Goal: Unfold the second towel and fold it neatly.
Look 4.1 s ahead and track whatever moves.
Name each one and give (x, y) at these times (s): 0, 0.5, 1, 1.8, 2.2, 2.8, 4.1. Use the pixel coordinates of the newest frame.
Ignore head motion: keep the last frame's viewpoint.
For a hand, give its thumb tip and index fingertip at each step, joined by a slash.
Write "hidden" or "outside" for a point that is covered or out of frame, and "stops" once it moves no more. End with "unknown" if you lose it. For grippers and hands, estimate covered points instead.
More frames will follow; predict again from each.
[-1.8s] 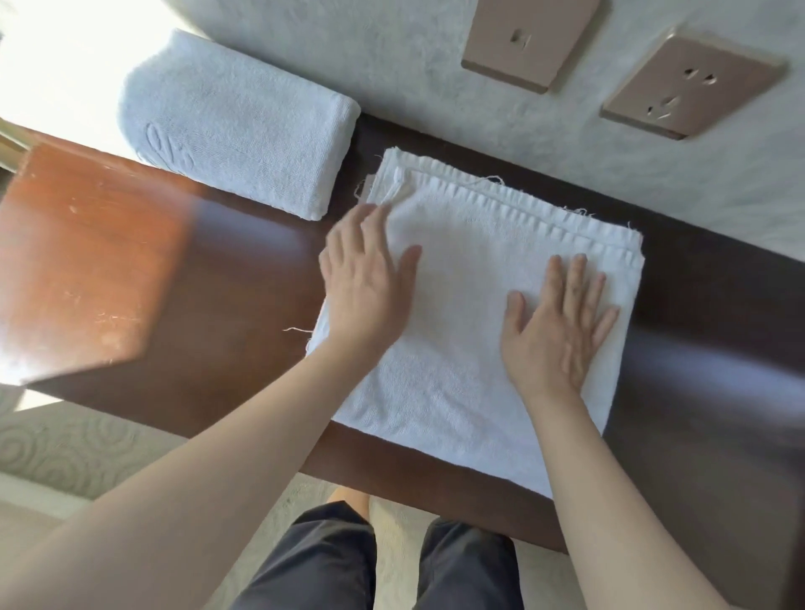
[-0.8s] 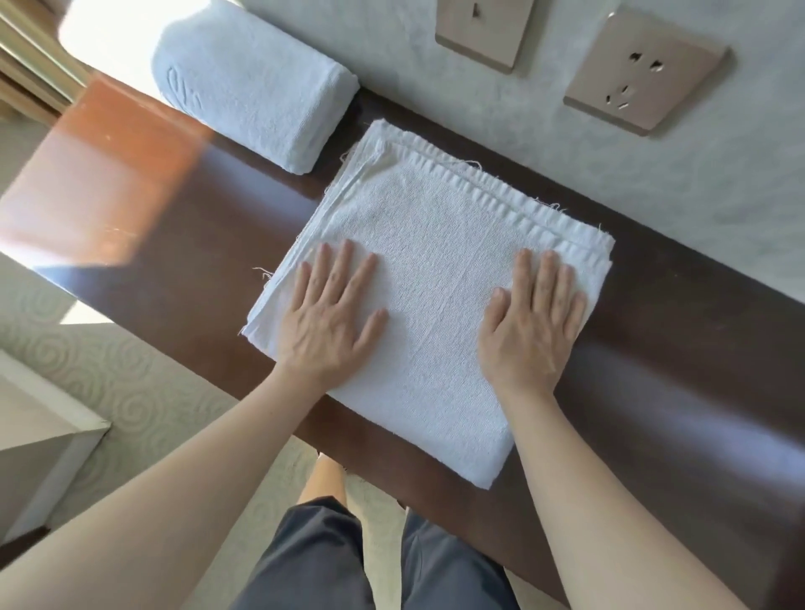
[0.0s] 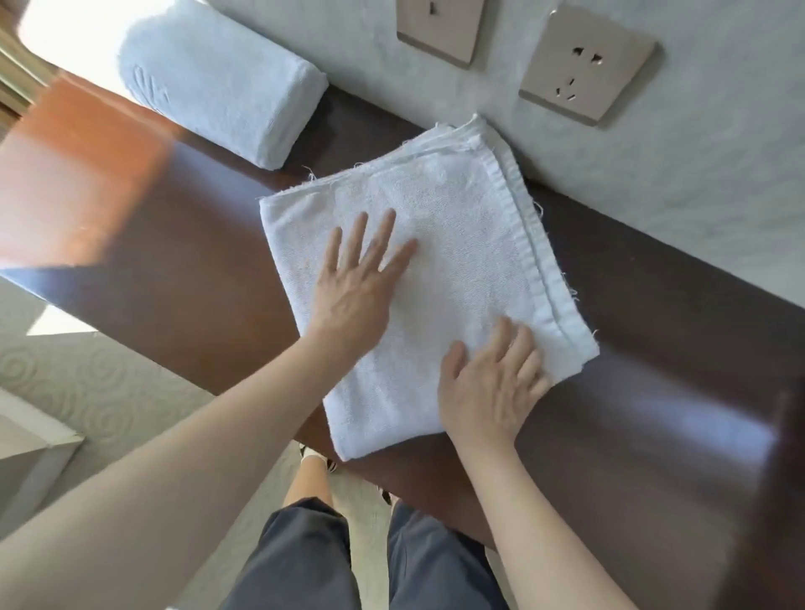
white terry towel with frayed hems: (421, 289) (436, 285) (425, 289) (425, 289) (425, 289) (425, 289) (465, 231)
left hand: (380, 281)/(408, 230) (408, 339)/(431, 290) (369, 329)/(376, 273) (363, 324)/(367, 263) (366, 321)/(374, 265) (405, 284)/(430, 236) (465, 171)/(445, 156)
right hand: (466, 349)/(504, 328) (446, 347)/(472, 308) (430, 371)/(464, 328) (403, 259)/(435, 222) (474, 270)/(524, 248) (428, 305)/(467, 276) (498, 192)/(537, 215)

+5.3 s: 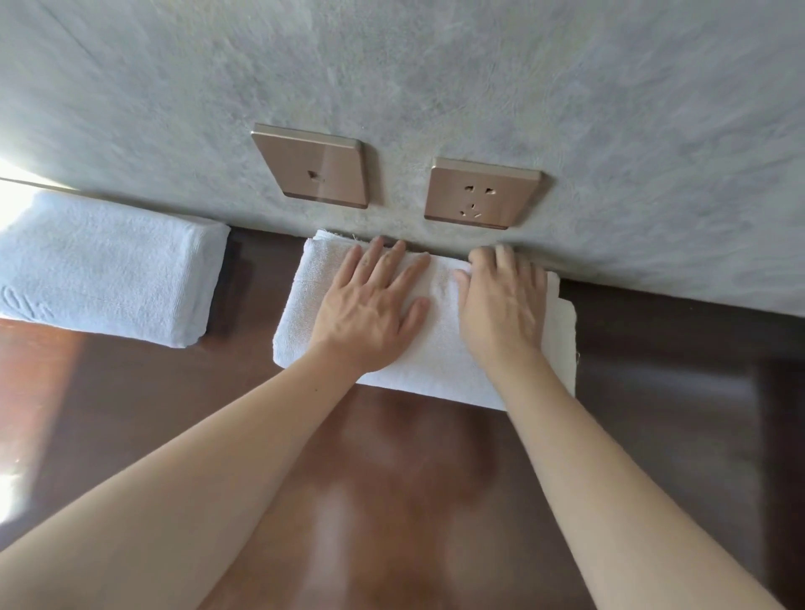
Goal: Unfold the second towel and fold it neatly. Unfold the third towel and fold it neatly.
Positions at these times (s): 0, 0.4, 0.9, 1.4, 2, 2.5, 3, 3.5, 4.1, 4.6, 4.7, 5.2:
white terry towel with frayed hems: (428, 325) (423, 324) (423, 324) (425, 335) (167, 353) (77, 261) (83, 254) (19, 245) stops
left hand: (423, 295)/(417, 253) (387, 301)/(383, 252) (361, 278)/(360, 239) (340, 266)/(315, 302) outside/(19, 302) outside outside outside/(17, 177) outside outside outside unknown
right hand: (458, 269)/(476, 269) (455, 318)/(475, 274) (507, 305)/(513, 272) (533, 292)/(552, 334) (320, 260)/(344, 305) (170, 186)/(210, 234) (196, 192)/(224, 229) outside/(45, 184) (60, 235)/(114, 184) outside/(3, 188) outside unknown

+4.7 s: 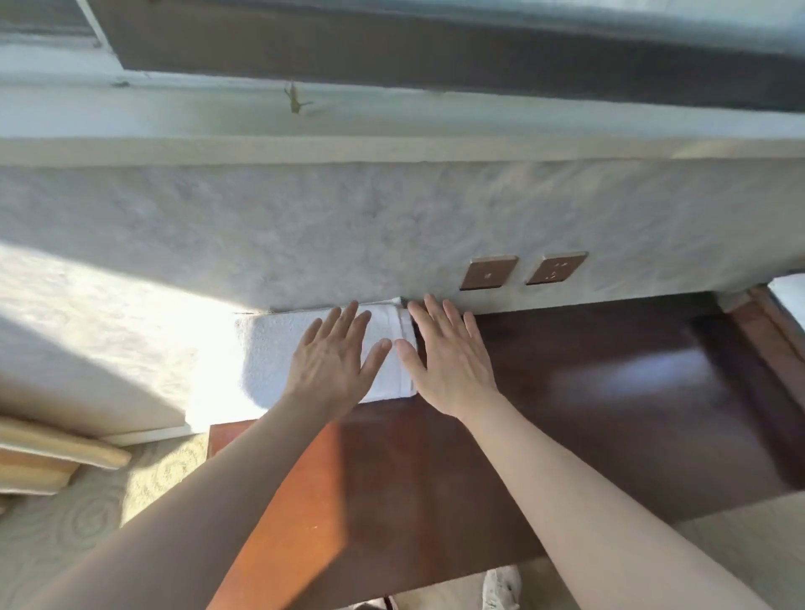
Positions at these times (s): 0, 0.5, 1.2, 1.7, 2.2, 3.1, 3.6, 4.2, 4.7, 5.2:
white towel with loose threads: hidden outside outside outside outside outside outside outside (618, 387) (610, 379)
left hand: (386, 341)/(365, 310) outside/(789, 365) outside outside outside outside outside outside (596, 366)/(569, 379) (521, 397)/(516, 391)
right hand: (400, 338)/(415, 301) outside outside outside outside outside outside outside (635, 369)/(644, 372) (576, 372)/(562, 354)

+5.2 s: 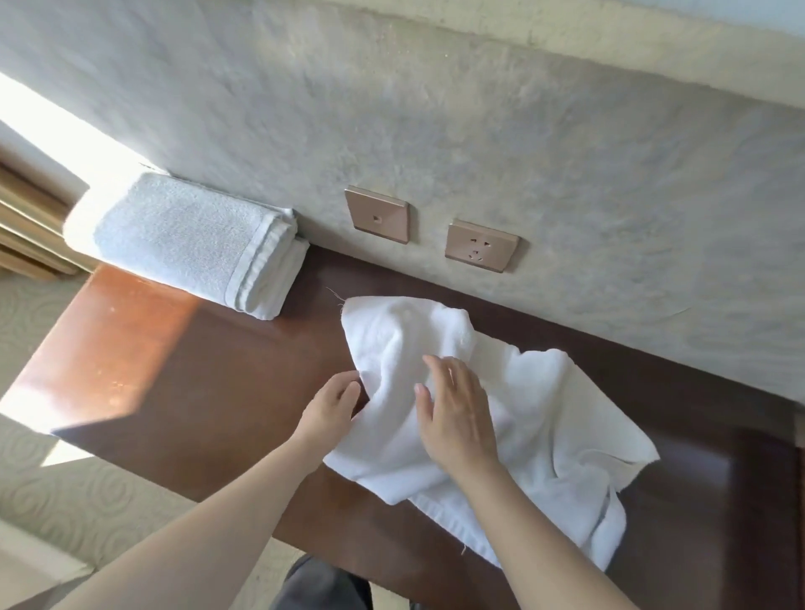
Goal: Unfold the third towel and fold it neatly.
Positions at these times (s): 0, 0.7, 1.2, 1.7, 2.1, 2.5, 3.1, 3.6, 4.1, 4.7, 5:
white towel with loose threads: (484, 421) (426, 411) (416, 407) (413, 410) (414, 413) (414, 413) (453, 434) (458, 432) (473, 439) (507, 436) (495, 433)
left hand: (355, 379)/(364, 373) (318, 335)/(319, 332) (278, 378)/(261, 384) (261, 406)/(245, 412) (328, 420)/(333, 382) (415, 464)/(420, 416) (480, 492)/(487, 441) (547, 479)/(536, 443) (595, 488)/(602, 440) stops
right hand: (421, 386)/(429, 358) (332, 378)/(363, 347) (318, 392)/(353, 357) (312, 400)/(342, 361) (372, 441)/(386, 405) (477, 505)/(510, 475) (573, 525)/(598, 514) (635, 546)/(666, 515) (659, 517)/(685, 525) (721, 534)/(726, 558) (686, 497)/(717, 506)

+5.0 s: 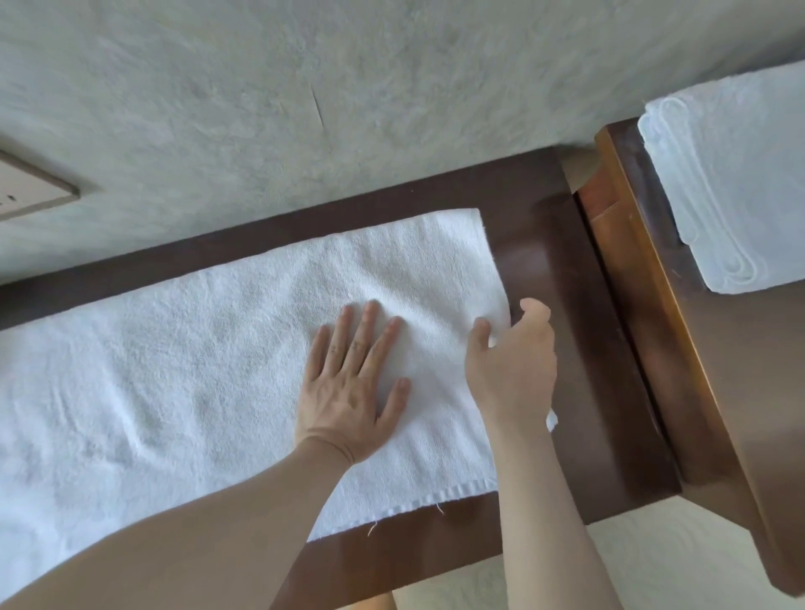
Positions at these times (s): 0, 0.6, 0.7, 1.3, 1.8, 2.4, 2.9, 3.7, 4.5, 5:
white towel with loose threads: (245, 396) (253, 387) (258, 387) (263, 386) (265, 386) (270, 389) (268, 389) (226, 416) stops
left hand: (402, 374)/(389, 315) (399, 374)/(387, 316) (397, 374)/(387, 316) (396, 372)/(389, 316) (398, 372)/(389, 316) (399, 376)/(393, 318) (401, 378)/(393, 318) (397, 375)/(373, 312) (332, 420)/(313, 358) (330, 418)/(298, 354)
right hand: (484, 318)/(521, 304) (466, 391)/(488, 404) (459, 400)/(482, 425) (485, 405)/(516, 375) (532, 370)/(541, 392) (446, 313)/(458, 269) (498, 262)/(506, 267) (433, 279)/(457, 240) (424, 400)/(445, 346) (395, 320)/(401, 273)

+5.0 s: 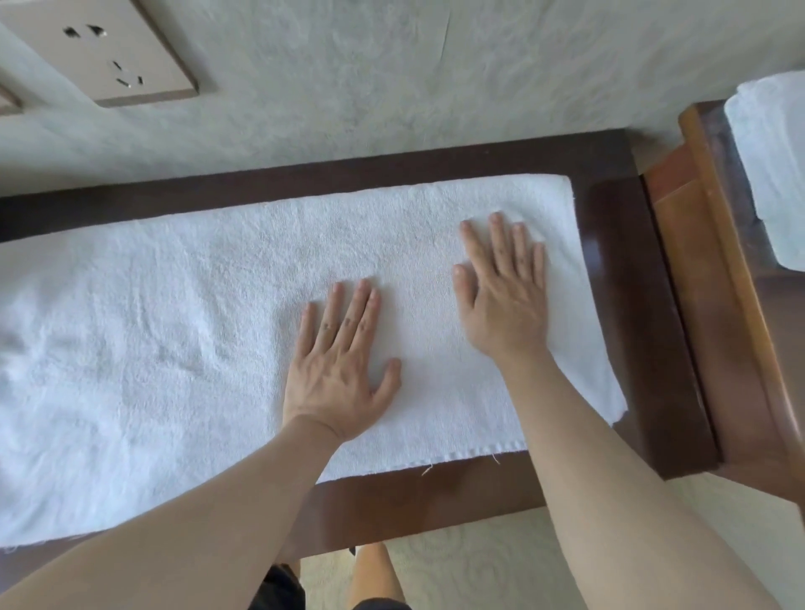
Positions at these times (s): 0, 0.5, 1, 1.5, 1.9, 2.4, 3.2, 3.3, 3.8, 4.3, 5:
left hand: (389, 357)/(368, 290) (389, 356)/(368, 288) (391, 357)/(368, 288) (382, 357)/(365, 291) (231, 387)/(228, 331) (71, 375)/(47, 318) (87, 276)/(72, 224) (73, 270)/(57, 221) (201, 402)/(190, 343) (209, 376)/(194, 321) (250, 367)/(245, 316)
right hand: (464, 269)/(473, 226) (471, 222)/(490, 182) (519, 321)/(547, 277) (458, 350)/(484, 302) (255, 371)/(274, 320) (251, 372)/(284, 317) (255, 373)/(283, 315) (257, 373)/(284, 315) (263, 371)/(284, 314) (260, 372)/(282, 316) (339, 325)/(345, 277)

